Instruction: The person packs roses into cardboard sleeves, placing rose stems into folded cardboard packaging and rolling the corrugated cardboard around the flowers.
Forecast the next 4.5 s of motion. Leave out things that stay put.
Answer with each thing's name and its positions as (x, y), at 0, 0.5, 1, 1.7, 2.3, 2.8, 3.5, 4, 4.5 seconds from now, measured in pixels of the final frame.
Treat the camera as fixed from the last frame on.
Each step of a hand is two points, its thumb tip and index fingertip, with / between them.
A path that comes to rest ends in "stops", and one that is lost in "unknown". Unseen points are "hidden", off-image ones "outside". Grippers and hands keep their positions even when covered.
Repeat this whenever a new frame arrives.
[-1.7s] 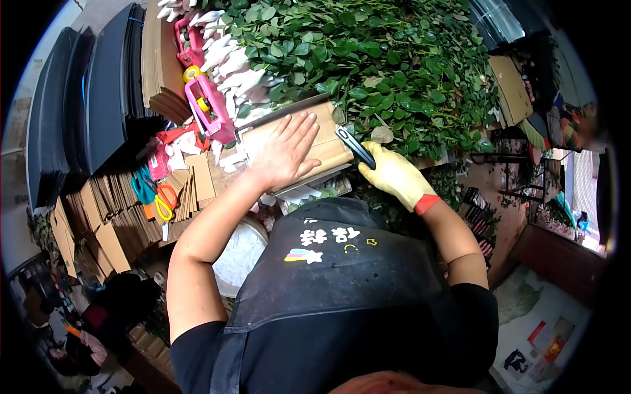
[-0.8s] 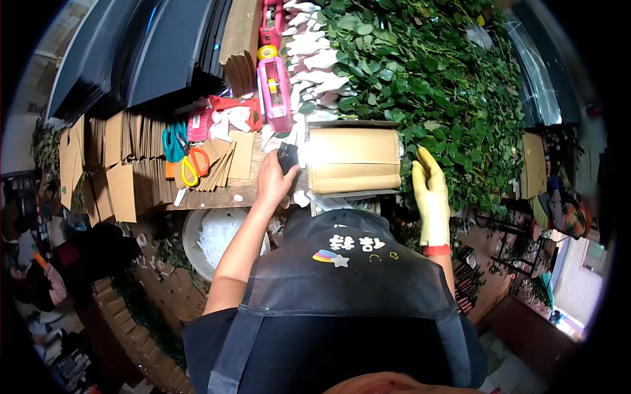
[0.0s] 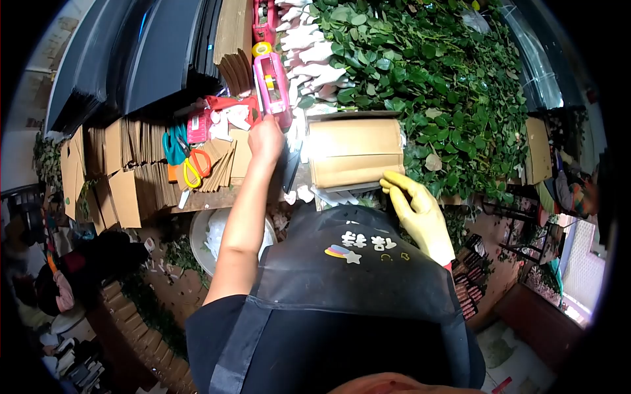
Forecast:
cardboard-wrapped rose bundle: (355, 153) (355, 153) (355, 153) (355, 153) (355, 153) (355, 153) (355, 153) (392, 142) (459, 242)
left hand: (274, 122)/(270, 128) (336, 153)/(320, 161) (274, 98)/(270, 105) (281, 116)/(279, 126) (390, 128)/(395, 119) (388, 125)/(401, 98) (271, 166)/(262, 153) (285, 159)/(288, 152) (446, 251)/(473, 205)
right hand: (394, 192)/(390, 176) (388, 185)/(382, 170) (344, 186)/(337, 170) (292, 177)/(294, 183) (435, 184)/(427, 184) (384, 177)/(375, 185) (381, 175)/(371, 148) (319, 190)/(329, 171) (467, 248)/(462, 231)

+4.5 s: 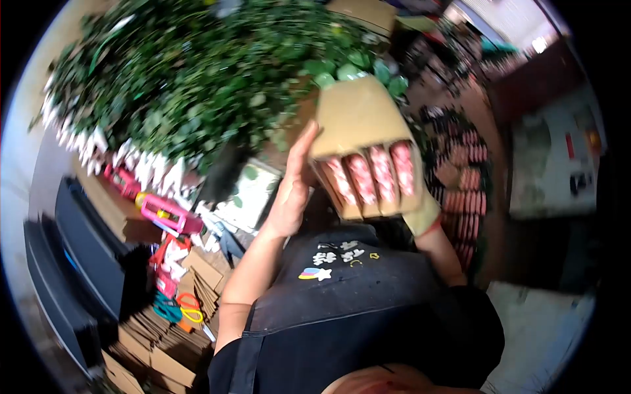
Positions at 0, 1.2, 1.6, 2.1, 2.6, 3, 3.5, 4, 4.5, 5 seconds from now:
cardboard-wrapped rose bundle: (365, 143) (500, 304) (455, 320) (442, 308) hidden hidden hidden hidden hidden hidden
long corrugated cardboard sheet: hidden hidden hidden hidden (354, 114) (354, 114) (354, 115) (400, 132) (409, 104) (300, 59)
left hand: (293, 184)/(305, 122) (487, 274)/(487, 264) (400, 216)/(388, 211) (357, 230)/(349, 227) (338, 243)/(332, 232) (294, 245)/(290, 240) (332, 227)/(326, 228) (346, 148)/(346, 154) (383, 118)/(379, 115) (299, 161)/(297, 174)
right hand: (368, 140)/(339, 140) (511, 319)/(505, 312) (463, 330)/(454, 331) (459, 309)/(460, 312) (424, 170)/(415, 166) (342, 157)/(343, 163) (352, 132)/(351, 139) (456, 153)/(450, 161) (418, 87)/(408, 52) outside

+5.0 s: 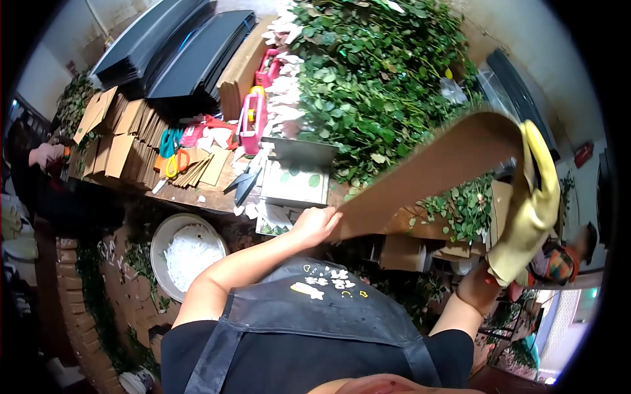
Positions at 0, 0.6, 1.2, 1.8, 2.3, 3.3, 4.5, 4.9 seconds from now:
long corrugated cardboard sheet: (424, 172) (278, 166) (286, 176) (283, 167) (295, 166) (295, 169) (301, 155) (312, 150)
small cardboard rectangle: (216, 165) (216, 165) (216, 165) (216, 165) (218, 175) (256, 167) (289, 187) (286, 186)
left hand: (340, 217)/(328, 220) (255, 183)/(242, 190) (290, 202)/(294, 170) (291, 203)/(295, 169) (292, 197)/(299, 171) (290, 192)/(297, 179) (278, 200)/(288, 181) (278, 200)/(287, 182)
right hand: (515, 159)/(527, 133) (292, 144)/(300, 142) (290, 150)/(293, 137) (271, 202)/(272, 195) (221, 164)/(217, 160) (264, 161)/(267, 160) (299, 186)/(298, 180) (304, 200)/(298, 185)

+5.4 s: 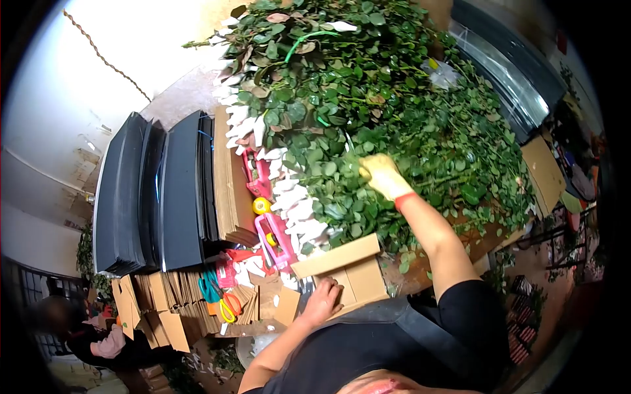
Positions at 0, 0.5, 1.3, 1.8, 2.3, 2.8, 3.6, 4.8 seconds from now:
long corrugated cardboard sheet: (353, 281) (352, 280) (352, 284) (352, 284) (353, 280) (351, 279) (350, 273) (342, 269)
leafy rose with white bud sleeve: hidden hidden (372, 176) (358, 172) (362, 191) (340, 163) (382, 284) (377, 287)
right hand: (364, 171)/(364, 164) (355, 104)/(354, 99) (443, 161)/(431, 152) (375, 169)/(377, 164) (397, 210)/(391, 204) (378, 158)/(364, 147) (402, 285)/(395, 279) (424, 270)/(421, 268)

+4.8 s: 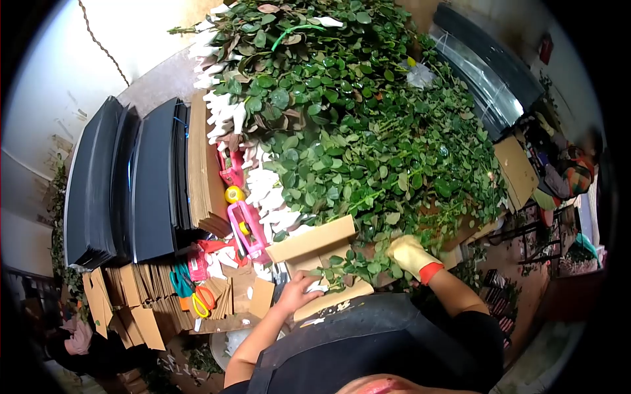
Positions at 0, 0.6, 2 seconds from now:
leafy rose with white bud sleeve: hidden (286, 56) (348, 258)
left hand: (322, 295)/(319, 278) (316, 286)/(318, 275) (316, 284)/(304, 260)
right hand: (399, 258)/(396, 256) (308, 53)/(311, 50) (386, 242)/(371, 243)

